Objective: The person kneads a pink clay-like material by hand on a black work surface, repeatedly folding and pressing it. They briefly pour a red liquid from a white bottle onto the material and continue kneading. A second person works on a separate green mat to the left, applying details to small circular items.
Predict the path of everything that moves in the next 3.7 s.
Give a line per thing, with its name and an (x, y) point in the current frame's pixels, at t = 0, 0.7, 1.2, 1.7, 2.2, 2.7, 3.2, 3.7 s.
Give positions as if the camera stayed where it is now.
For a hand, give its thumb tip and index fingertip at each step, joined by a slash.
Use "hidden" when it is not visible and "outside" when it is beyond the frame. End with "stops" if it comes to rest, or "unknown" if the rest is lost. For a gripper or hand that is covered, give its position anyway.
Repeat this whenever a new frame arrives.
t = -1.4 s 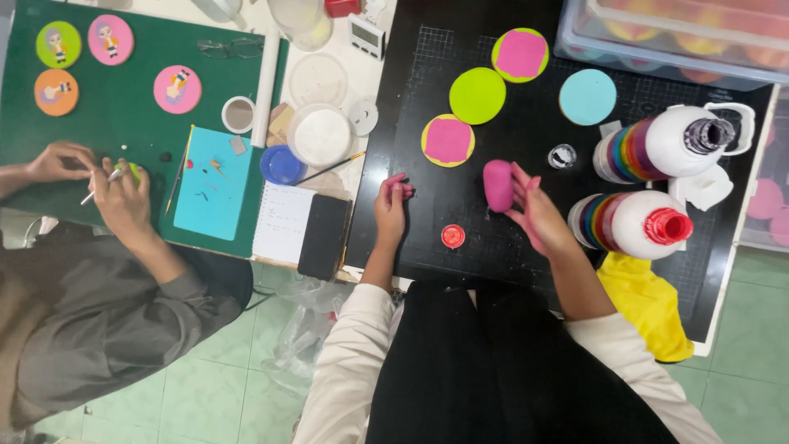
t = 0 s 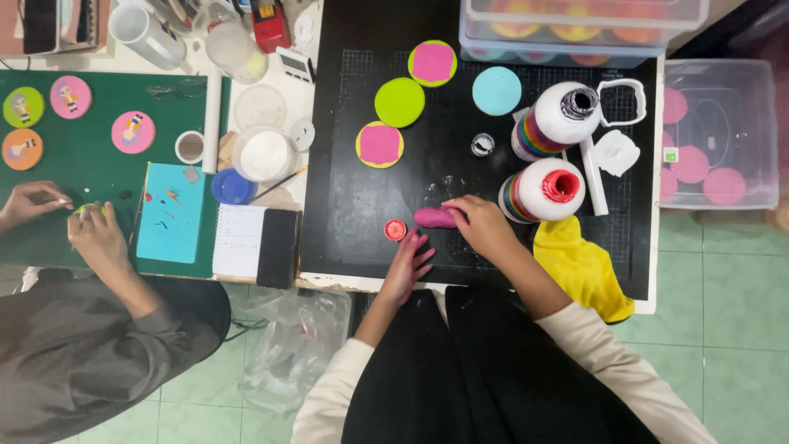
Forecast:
pink clay lump: (435, 218) (449, 219) (498, 264) (515, 252) (457, 238) (463, 262) (413, 211) (413, 211)
left hand: (415, 237)/(415, 229) (427, 232)/(409, 213) (504, 272)/(494, 242) (504, 312)/(487, 250) (461, 244)/(460, 227) (425, 254)/(452, 245) (320, 257)/(351, 234) (246, 292)/(273, 267)
right hand: (448, 210)/(443, 204) (453, 236)/(452, 202) (499, 289)/(534, 224) (579, 221)/(566, 194) (481, 296)/(493, 210) (465, 278)/(459, 240) (440, 246)/(422, 202) (346, 185)/(332, 176)

